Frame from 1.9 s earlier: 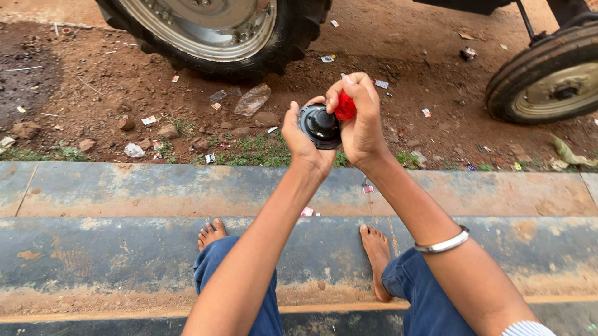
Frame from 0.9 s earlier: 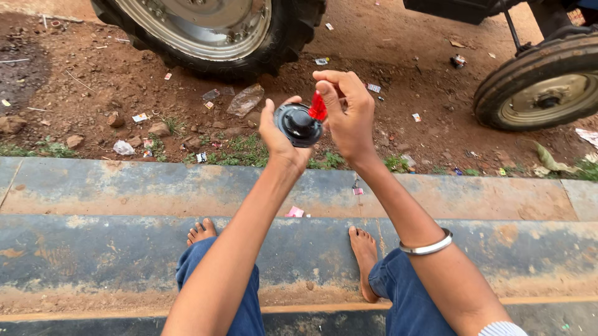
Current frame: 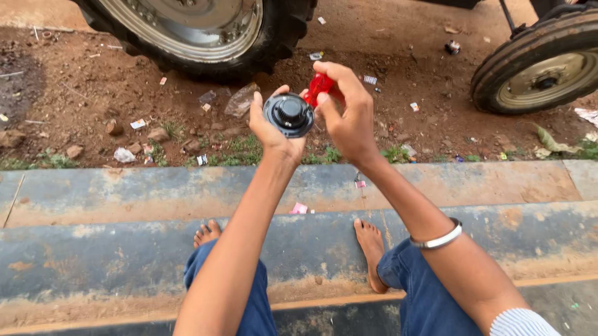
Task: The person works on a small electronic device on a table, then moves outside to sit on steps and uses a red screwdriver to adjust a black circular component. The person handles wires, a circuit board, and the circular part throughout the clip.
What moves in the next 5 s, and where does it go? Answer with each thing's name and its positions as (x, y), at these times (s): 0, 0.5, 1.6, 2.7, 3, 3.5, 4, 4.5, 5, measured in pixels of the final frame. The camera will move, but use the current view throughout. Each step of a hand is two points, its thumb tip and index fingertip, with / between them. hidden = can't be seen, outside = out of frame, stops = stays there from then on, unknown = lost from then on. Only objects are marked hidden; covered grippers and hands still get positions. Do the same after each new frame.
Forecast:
black circular component: (289, 115) (295, 118) (301, 118) (294, 114) (294, 112) (311, 123) (311, 122) (299, 122) (296, 121)
red screwdriver: (318, 91) (319, 95) (317, 92) (324, 90) (339, 104) (334, 102) (335, 100) (314, 104) (315, 95)
left hand: (255, 96)/(287, 89) (262, 92)/(292, 86) (270, 98)/(297, 95) (258, 92)/(290, 86) (258, 91)/(290, 86) (279, 97)/(310, 97) (281, 98)/(311, 97) (268, 102)/(296, 101) (264, 99)/(294, 97)
right hand: (324, 97)/(318, 68) (318, 97)/(315, 73) (319, 93)/(313, 74) (316, 95)/(322, 73) (327, 91)/(327, 84) (337, 81)/(334, 80) (339, 80)/(336, 79) (314, 94)/(305, 86) (318, 94)/(310, 70)

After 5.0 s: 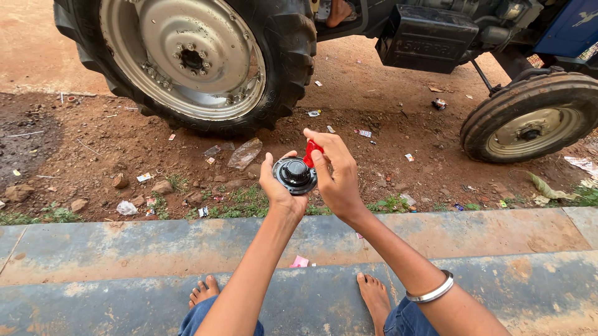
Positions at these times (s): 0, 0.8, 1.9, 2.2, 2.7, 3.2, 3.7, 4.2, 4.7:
black circular component: (295, 175) (294, 174) (293, 174) (294, 175) (296, 175) (295, 176) (298, 178) (280, 176) (280, 180)
red screwdriver: (311, 154) (316, 155) (317, 158) (318, 159) (330, 156) (327, 174) (325, 176) hidden hidden
left hand: (265, 155)/(293, 153) (266, 155)/(292, 153) (266, 154)/(290, 152) (271, 155)/(294, 155) (271, 149)/(299, 152) (268, 153)/(295, 154) (273, 154)/(299, 157) (252, 153)/(281, 154) (250, 155)/(280, 157)
right hand: (314, 153)/(307, 133) (313, 158)/(309, 141) (308, 175)/(317, 142) (311, 176)/(316, 144) (319, 169)/(333, 141) (311, 178)/(316, 172) (313, 177)/(318, 172) (316, 303)/(308, 301) (318, 322)/(307, 318)

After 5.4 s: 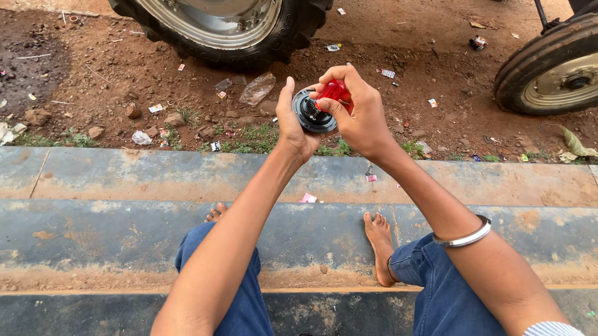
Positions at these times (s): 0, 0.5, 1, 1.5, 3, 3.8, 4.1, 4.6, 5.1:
black circular component: (315, 111) (322, 104) (324, 109) (331, 110) (329, 106) (328, 111) stops
red screwdriver: (331, 96) (336, 94) (328, 96) (336, 93) (340, 91) stops
left hand: (285, 78)/(318, 87) (290, 76)/(324, 79) (294, 82)/(324, 82) (307, 82)/(327, 87) (302, 87)/(329, 82) (295, 79)/(324, 91) (296, 85)/(334, 80) (299, 83)/(334, 79) (299, 82)/(327, 90)
right hand: (321, 100)/(325, 81) (329, 99)/(328, 82) (337, 79)/(321, 78) (344, 75)/(337, 74) (356, 67)/(340, 72) (360, 66)/(339, 69) (350, 71)/(343, 73) (350, 71)/(348, 75) (354, 69)/(349, 70)

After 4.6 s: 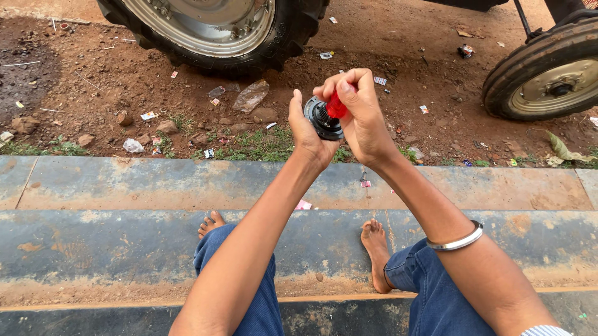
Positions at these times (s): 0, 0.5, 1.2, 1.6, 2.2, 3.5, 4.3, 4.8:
black circular component: (325, 118) (326, 119) (327, 117) (327, 116) (328, 116) (319, 117) (323, 127) (319, 129)
red screwdriver: (337, 105) (337, 104) (333, 101) (340, 107) (340, 106) (338, 129) hidden hidden
left hand: (294, 91)/(329, 87) (294, 91)/(322, 99) (297, 89)/(334, 88) (296, 87)/(330, 90) (297, 86)/(324, 103) (294, 88)/(323, 96) (311, 95)/(336, 117) (306, 93)/(335, 114)
right hand: (345, 80)/(343, 84) (348, 78)/(343, 80) (349, 78)/(331, 80) (348, 80)/(350, 82) (343, 86)/(344, 77) (328, 127)/(325, 118) (328, 138)/(335, 130) (328, 136)/(329, 129)

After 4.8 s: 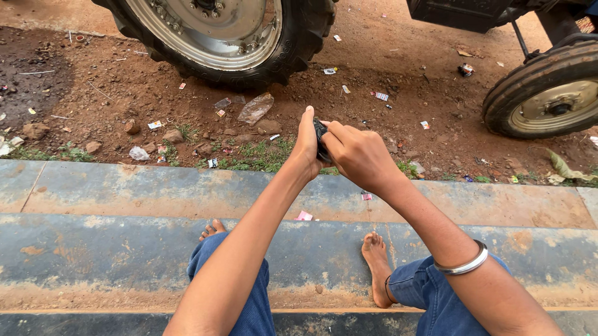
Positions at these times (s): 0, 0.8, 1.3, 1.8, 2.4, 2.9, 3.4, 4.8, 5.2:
black circular component: (321, 141) (320, 140) (324, 143) (323, 145) (324, 146) (321, 145) (325, 148) (327, 149) (330, 150)
left hand: (309, 106)/(337, 127) (307, 106)/(330, 125) (316, 113)/(333, 132) (314, 110)/(335, 133) (315, 114)/(334, 135) (313, 111)/(331, 131) (315, 113)/(336, 133) (323, 115)/(338, 134) (329, 116)/(341, 140)
right hand: (330, 147)/(331, 141) (329, 150)/(329, 140) (330, 155)/(334, 147) (331, 151)/(331, 142) (333, 154)/(335, 148) (333, 154)/(332, 144) (333, 158)/(333, 146) (334, 161)/(338, 150) (335, 162)/(340, 153)

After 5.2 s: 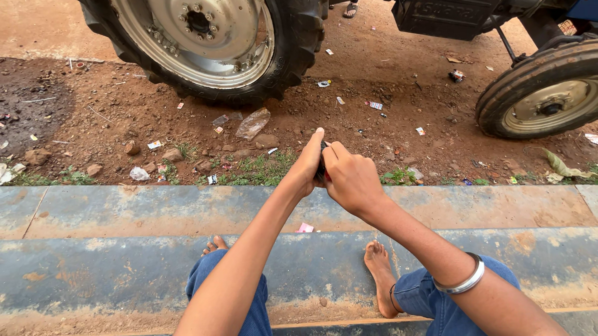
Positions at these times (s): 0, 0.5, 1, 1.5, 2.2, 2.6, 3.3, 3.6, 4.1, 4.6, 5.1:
black circular component: (323, 161) (319, 156) (321, 158) (303, 151) (301, 148) (301, 146) (317, 146) (317, 146) (318, 149) (331, 157) (338, 155)
red screwdriver: (327, 175) (331, 171) (329, 174) (339, 169) (322, 323) (353, 150) (351, 128) (348, 130) (340, 137) (342, 134) (352, 129)
left hand: (320, 129)/(333, 151) (312, 124)/(329, 143) (312, 125)/(331, 143) (288, 118)/(309, 133) (289, 118)/(314, 125) (289, 116)/(314, 121) (311, 122)/(333, 123) (309, 120)/(333, 122) (316, 125)/(330, 126) (321, 130)/(339, 132) (333, 131)/(346, 131)
right hand: (328, 173)/(332, 163) (325, 168)/(325, 156) (325, 169)/(329, 164) (328, 172)/(331, 165) (323, 335)/outside (341, 161)/(340, 149) (345, 126)/(354, 111) (337, 134)/(349, 116) (342, 138)/(335, 126) (343, 135)/(332, 123) (365, 114)/(345, 119)

